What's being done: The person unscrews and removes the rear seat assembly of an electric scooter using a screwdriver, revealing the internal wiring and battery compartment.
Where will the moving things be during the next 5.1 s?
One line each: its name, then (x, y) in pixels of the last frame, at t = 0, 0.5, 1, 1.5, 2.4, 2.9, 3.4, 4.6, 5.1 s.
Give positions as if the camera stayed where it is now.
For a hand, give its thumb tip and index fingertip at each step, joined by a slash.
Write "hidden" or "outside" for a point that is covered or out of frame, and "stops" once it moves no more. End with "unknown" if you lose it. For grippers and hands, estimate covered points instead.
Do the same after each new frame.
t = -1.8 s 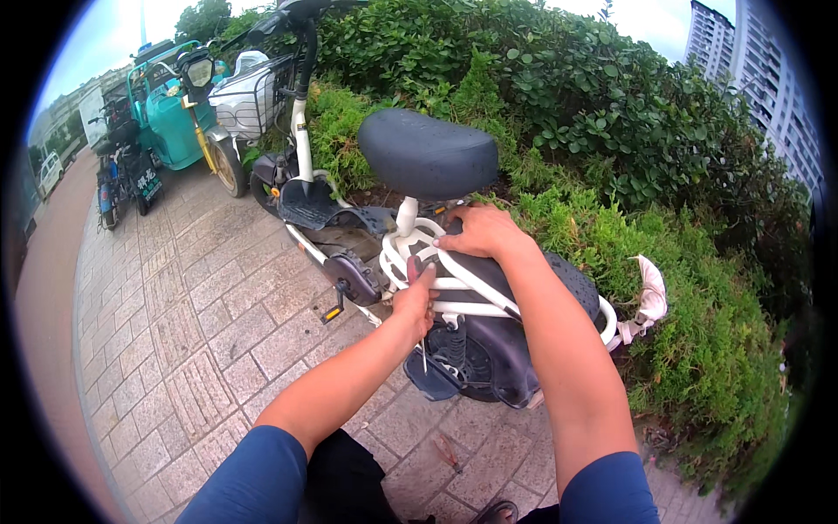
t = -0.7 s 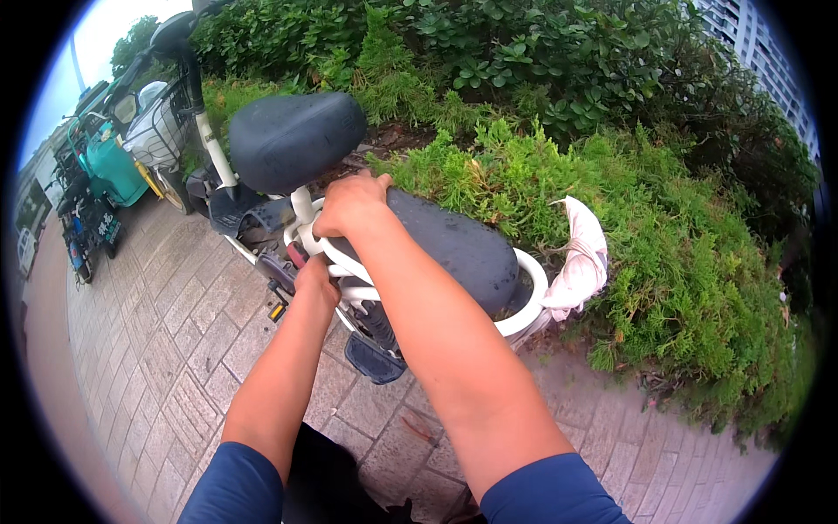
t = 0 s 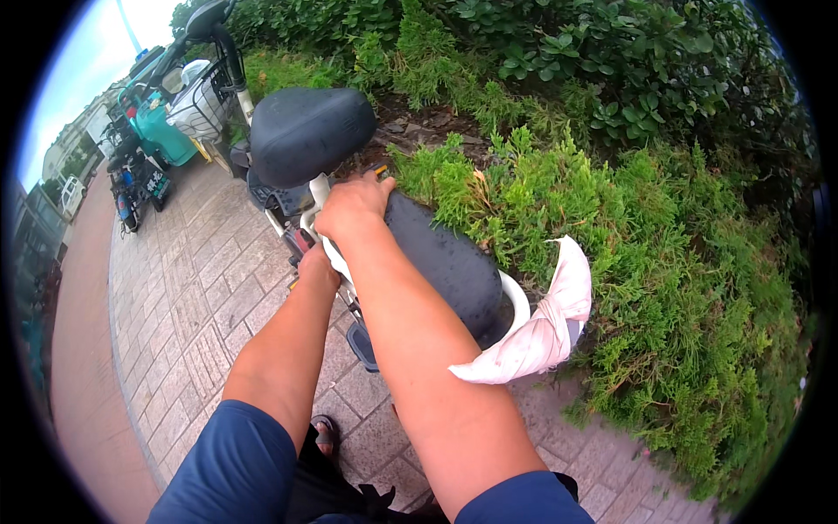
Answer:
red-handled screwdriver with yellow collar: (310, 254) (308, 247) (273, 244) (281, 227) (306, 339) (346, 370) hidden hidden hidden
left hand: (329, 235)/(329, 239) (334, 238)/(334, 242) (324, 216)/(330, 214) (343, 188)/(348, 210) (343, 333)/(339, 336) (360, 358)/(357, 358) (335, 239)/(324, 214) (303, 259)/(294, 232) (302, 260)/(303, 233)
right hand: (331, 218)/(343, 200) (343, 238)/(355, 193) (417, 314)/(478, 244) (422, 321)/(487, 240) (428, 309)/(456, 267) (580, 235)/(577, 210) (586, 363)/(602, 331) (314, 251)/(312, 232) (325, 246)/(316, 232)

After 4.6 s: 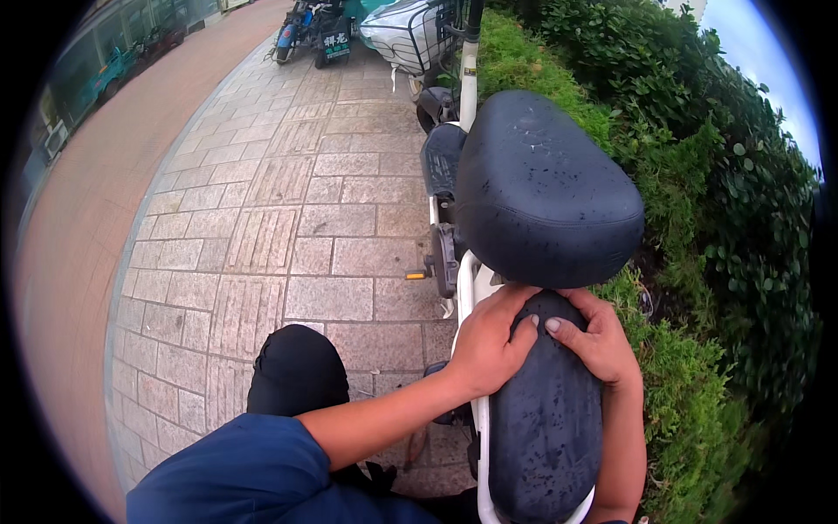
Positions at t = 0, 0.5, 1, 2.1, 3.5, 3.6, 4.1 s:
left hand: (531, 321)/(540, 285) (529, 322)/(546, 293) (530, 332)/(548, 308) (595, 341)/(591, 317) (588, 270)/(602, 280) (578, 270)/(596, 278) (574, 286)/(581, 271)
right hand: (550, 327)/(547, 295) (561, 330)/(554, 301) (568, 337)/(559, 312) (561, 515)/(622, 425) (525, 480)/(638, 436) (519, 489)/(631, 437) (531, 482)/(621, 434)

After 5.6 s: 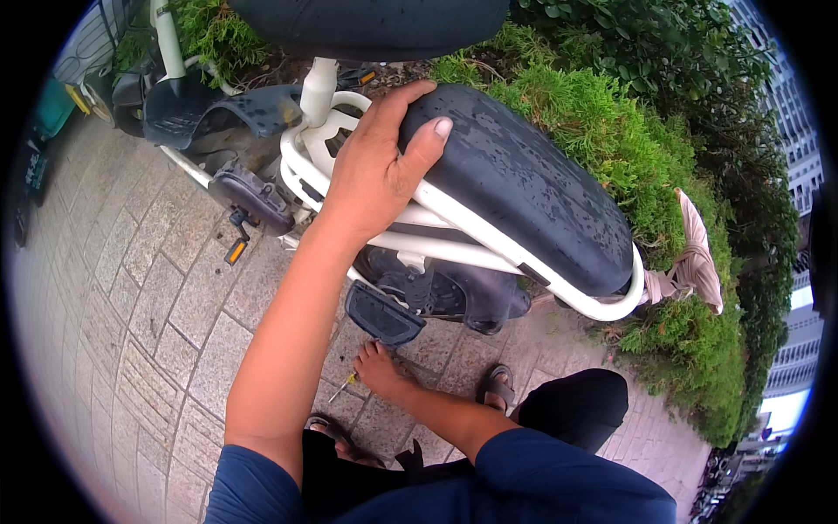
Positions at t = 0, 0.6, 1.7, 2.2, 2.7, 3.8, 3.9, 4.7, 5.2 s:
red-handled screwdriver with yellow collar: (354, 377) (620, 418) (659, 394) (637, 394) (637, 393) (670, 345) (674, 339) (688, 349) (689, 348)
left hand: (452, 127)/(427, 92) (547, 174)/(532, 125) (535, 176)/(527, 125) (549, 281)/(581, 184) (585, 215)/(579, 159) (533, 133)/(498, 97) (526, 130)/(492, 93) (530, 134)/(496, 97) (535, 138)/(500, 99)
right hand: (365, 370)/(363, 362) (598, 451)/(601, 424) (615, 413)/(629, 392) (606, 397)/(620, 376) (603, 391)/(611, 370) (692, 329)/(689, 318) (685, 320)/(684, 314) (694, 336)/(692, 332) (698, 343)/(691, 331)

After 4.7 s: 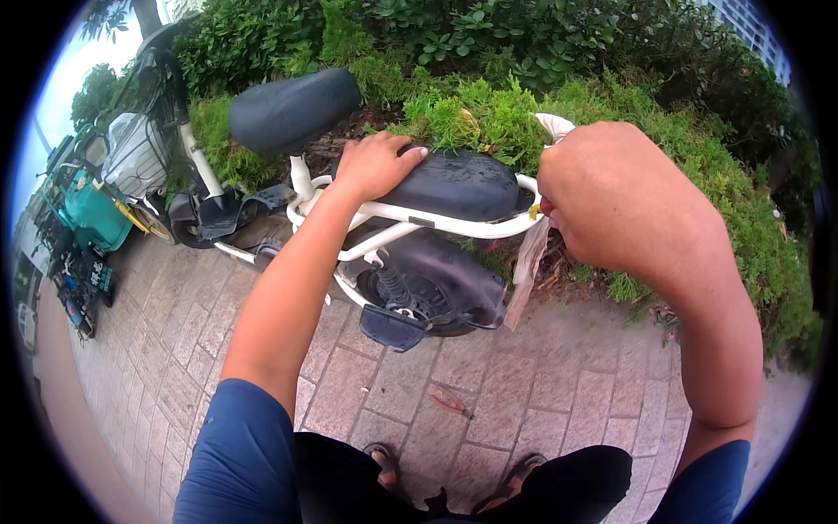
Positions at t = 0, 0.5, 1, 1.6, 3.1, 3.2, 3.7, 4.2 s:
red-handled screwdriver with yellow collar: (541, 208) (556, 211) (570, 211) (582, 245) (538, 252) stops
left hand: (422, 152)/(405, 141) (424, 152)/(406, 141) (425, 152)/(408, 141) (433, 153)/(409, 141) (385, 141)/(374, 139) (383, 139)/(373, 138) (366, 134)/(362, 139) (354, 132)/(358, 137)
right hand: (577, 204)/(577, 203) (596, 210)/(585, 206) (604, 220)/(591, 204) (604, 259)/(598, 237) (547, 293)/(537, 269) (549, 294)/(538, 271) (551, 292)/(537, 274) (552, 287)/(539, 264)

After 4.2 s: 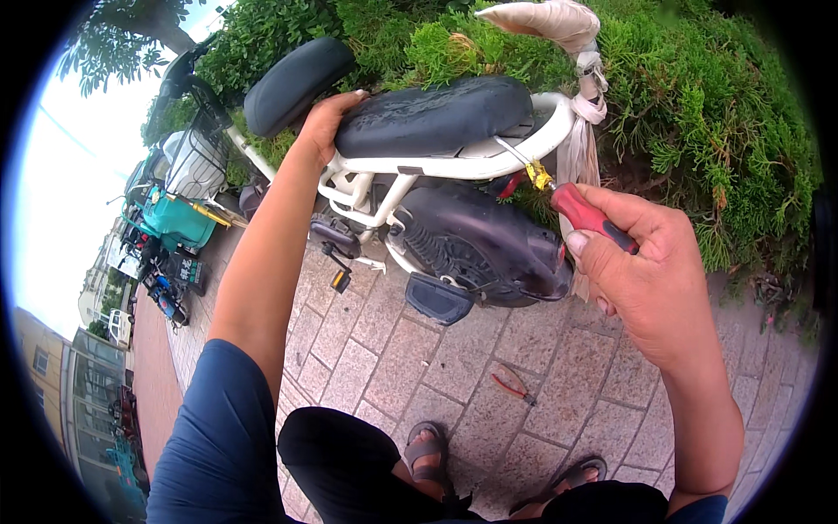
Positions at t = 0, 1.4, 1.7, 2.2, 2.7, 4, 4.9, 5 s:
red-handled screwdriver with yellow collar: (554, 189) (565, 181) (561, 185) (550, 192) (549, 196) (522, 175) (595, 319) (568, 296)
left hand: (358, 93)/(369, 97) (340, 99)/(354, 94) (327, 103)/(344, 96) (319, 108)/(340, 101) (315, 110)/(337, 103) (342, 105)/(362, 106) (346, 108)/(359, 107) (343, 118)/(346, 114)
right hand: (575, 241)/(562, 205) (597, 215)/(588, 186) (595, 219)/(584, 191) (576, 231)/(561, 203) (562, 252)/(542, 219) (573, 170)/(551, 234) (612, 376)/(610, 321) (577, 346)/(577, 306)

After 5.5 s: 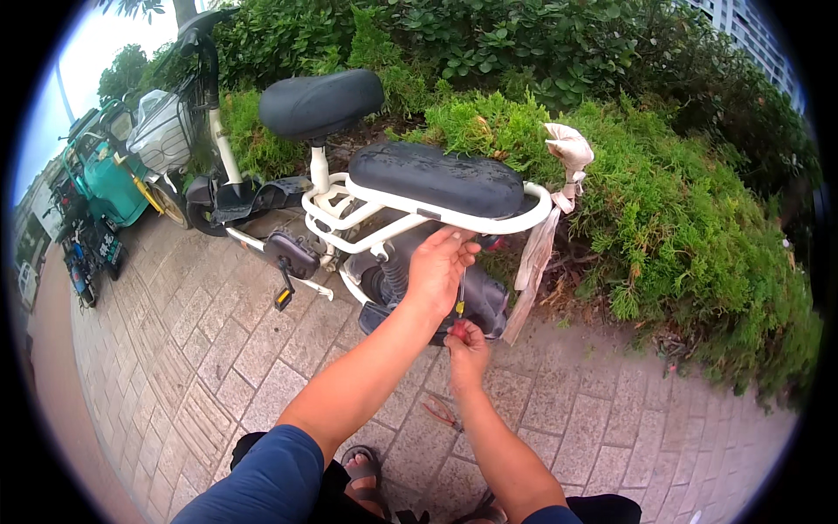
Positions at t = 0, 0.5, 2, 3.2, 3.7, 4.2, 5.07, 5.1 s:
red-handled screwdriver with yellow collar: (460, 318) (443, 339) (663, 175) (661, 211) (651, 216) (690, 162) (393, 125) (383, 130)
left hand: (456, 235)/(465, 225) (410, 205)/(458, 198) (446, 231)/(460, 235) (370, 158)/(375, 153) (360, 162)/(368, 158) (344, 157)/(359, 158) (323, 194)/(321, 181) (319, 193)/(317, 182)
right hand: (447, 337)/(456, 323) (431, 346)/(438, 332) (632, 156)/(629, 143) (633, 167)/(610, 180) (625, 171)/(602, 176) (657, 140)/(642, 161) (370, 147)/(362, 153) (362, 150)/(355, 156)

